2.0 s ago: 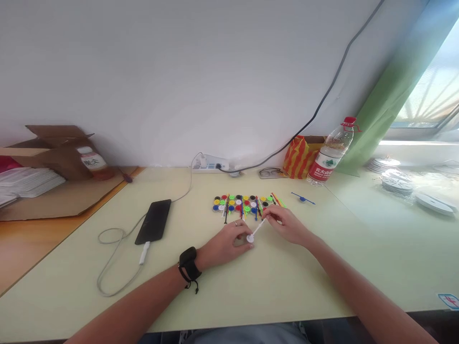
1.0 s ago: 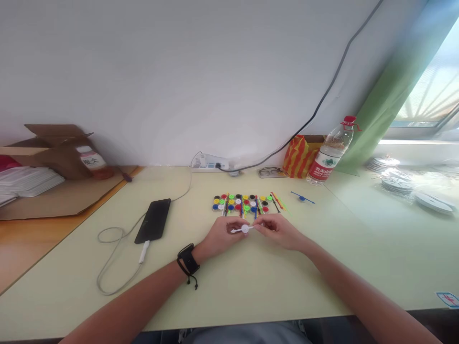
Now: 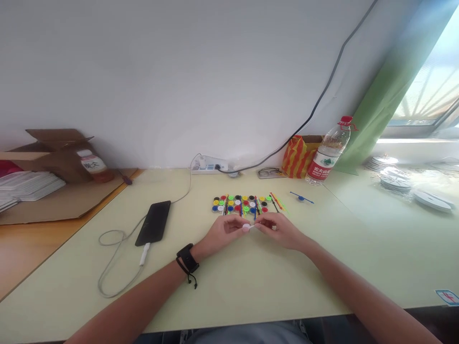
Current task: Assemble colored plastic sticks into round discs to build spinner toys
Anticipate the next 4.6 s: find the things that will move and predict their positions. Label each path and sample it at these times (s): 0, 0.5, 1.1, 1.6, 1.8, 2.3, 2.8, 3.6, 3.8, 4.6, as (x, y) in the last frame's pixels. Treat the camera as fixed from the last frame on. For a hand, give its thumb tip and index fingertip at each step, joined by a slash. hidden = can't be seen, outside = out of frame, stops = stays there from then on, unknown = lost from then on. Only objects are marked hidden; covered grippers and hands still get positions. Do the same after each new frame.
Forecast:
white plastic disc: (246, 227) (243, 219) (243, 219) (249, 223) (249, 225) (294, 190) (302, 205) hidden hidden hidden
white plastic stick: (250, 226) (245, 222) (245, 222) (249, 228) (251, 229) (295, 184) (301, 204) hidden hidden hidden
left hand: (248, 229)/(251, 227) (243, 220)/(244, 216) (243, 221)/(244, 214) (247, 229)/(248, 223) (248, 231)/(249, 225) (241, 215)/(248, 223) (243, 218)/(248, 227) (246, 221)/(249, 230) stops
right hand: (256, 226)/(256, 231) (257, 221)/(253, 216) (257, 230)/(276, 236) (249, 232)/(255, 234) (250, 229)/(256, 235) (294, 194)/(297, 201) (304, 211)/(308, 217) (296, 202)/(296, 200) (285, 205)/(281, 201) (281, 200)/(281, 199)

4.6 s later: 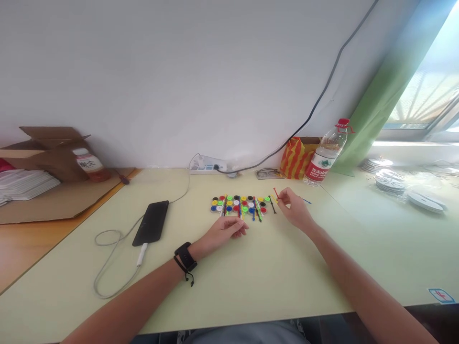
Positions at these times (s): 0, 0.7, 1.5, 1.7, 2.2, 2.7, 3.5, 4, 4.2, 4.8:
red plastic disc: (263, 209) (270, 206) (244, 223) stops
red plastic stick: (277, 195) (277, 209) (262, 221) (252, 216) (247, 224) (238, 227) (246, 224) (245, 229) (246, 225) (247, 228)
left hand: (246, 223)/(249, 232) (245, 222)/(248, 228) (243, 221)/(246, 222) (245, 225)/(247, 221) (249, 231)/(251, 222) (246, 230)/(246, 225) (244, 226)/(243, 219) stops
right hand: (280, 201)/(280, 200) (272, 207)/(270, 208) (258, 220)/(246, 212) (259, 220)/(251, 217) (250, 227)/(246, 225) (251, 223)/(250, 220) (256, 216)/(256, 209) (256, 221)/(252, 217) (252, 225)/(268, 243) (250, 227)/(249, 224)

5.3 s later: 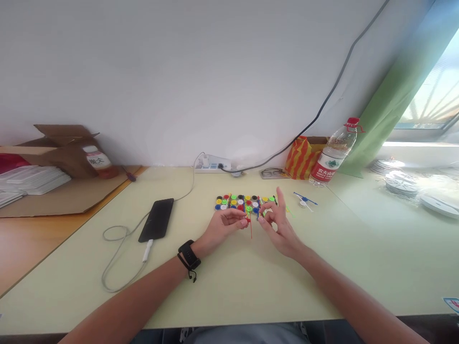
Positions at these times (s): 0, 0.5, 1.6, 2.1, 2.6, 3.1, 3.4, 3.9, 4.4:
red plastic disc: (248, 221) (249, 221) (250, 223) (248, 221) (250, 224) (257, 221) (302, 189) hidden hidden
red plastic stick: (251, 226) (252, 227) (250, 229) (251, 227) (252, 226) (258, 228) (304, 182) hidden hidden
left hand: (248, 224)/(247, 217) (248, 225)/(247, 219) (248, 224)/(248, 218) (249, 224)/(247, 218) (249, 229)/(247, 221) (254, 234)/(252, 218) (251, 229)/(252, 219) stops
right hand: (261, 220)/(258, 213) (253, 227)/(256, 224) (253, 229)/(247, 216) (259, 222)/(265, 237) (253, 223)/(257, 235) (258, 217)/(262, 228) (299, 194)/(299, 199) (299, 203)/(304, 209) (288, 209)/(293, 216)

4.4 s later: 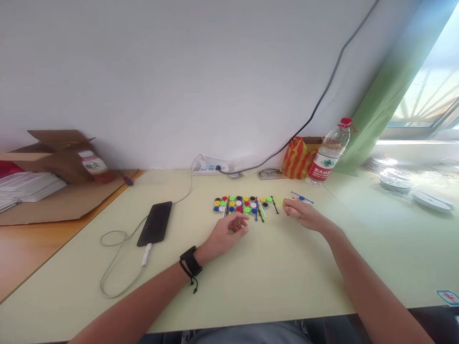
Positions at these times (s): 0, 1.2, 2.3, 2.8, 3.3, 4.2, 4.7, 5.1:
black plastic disc: (265, 204) (265, 204) (265, 204) (269, 206) (255, 236) (247, 236) (245, 223) (245, 222)
black plastic stick: (275, 204) (275, 205) (273, 202) (275, 205) (264, 229) (260, 213) (240, 226) (242, 225)
left hand: (249, 229)/(250, 221) (230, 232)/(240, 227) (239, 223)/(247, 233) (237, 230)/(242, 240) (236, 227)/(237, 236) (251, 244)/(250, 237) (251, 232)/(248, 223) (249, 229)/(249, 217)
right hand: (285, 209)/(290, 215) (280, 208)/(273, 206) (281, 205)/(278, 205) (283, 209)/(281, 209) (271, 230)/(273, 232) (263, 215)/(262, 216) (253, 224)/(246, 221) (254, 226)/(246, 221)

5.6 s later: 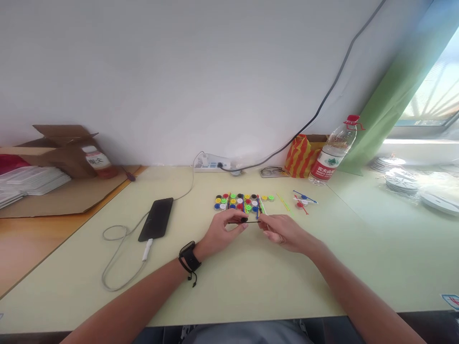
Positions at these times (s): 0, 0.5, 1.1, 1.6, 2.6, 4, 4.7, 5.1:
black plastic disc: (244, 220) (247, 226) (250, 227) (247, 219) (247, 219) (250, 222) (284, 198) (294, 200)
black plastic stick: (252, 222) (242, 228) (250, 231) (250, 225) (250, 225) (251, 225) (286, 198) (294, 197)
right hand: (260, 236)/(260, 231) (257, 227)/(256, 231) (258, 218)/(255, 209) (258, 219)/(258, 226) (260, 217)/(259, 222) (253, 225)/(254, 219) (286, 200)/(289, 205) (297, 200)/(298, 201)

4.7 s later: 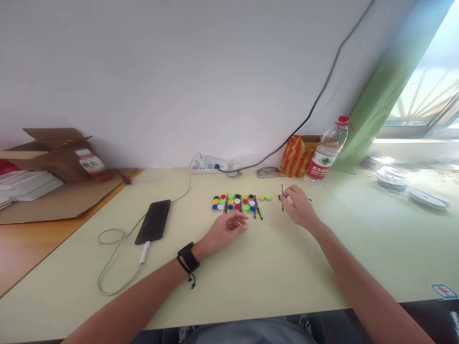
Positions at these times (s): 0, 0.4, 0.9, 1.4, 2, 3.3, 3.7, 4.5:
black plastic disc: (280, 197) (290, 199) hidden hidden hidden (291, 199) stops
black plastic stick: (283, 197) (290, 196) hidden hidden hidden (292, 198) stops
yellow plastic disc: (261, 198) (261, 198) (261, 198) (261, 198) (261, 198) (255, 232) (243, 224) (244, 218)
yellow plastic stick: (281, 202) (281, 202) (281, 205) (280, 204) (276, 200) (264, 225) (253, 222) (242, 221)
left hand: (249, 227)/(249, 221) (249, 229)/(250, 225) (249, 230)/(249, 227) (249, 230)/(249, 230) (249, 231)/(249, 232) (252, 240)/(253, 227) (250, 230)/(246, 225) (248, 226)/(249, 215)
right hand: (282, 199)/(285, 204) (293, 199)/(294, 200) (281, 204)/(278, 205) (280, 203)/(279, 204) (277, 203)/(273, 203) (273, 220)/(274, 225) (265, 219)/(263, 222) (253, 221)/(252, 220)

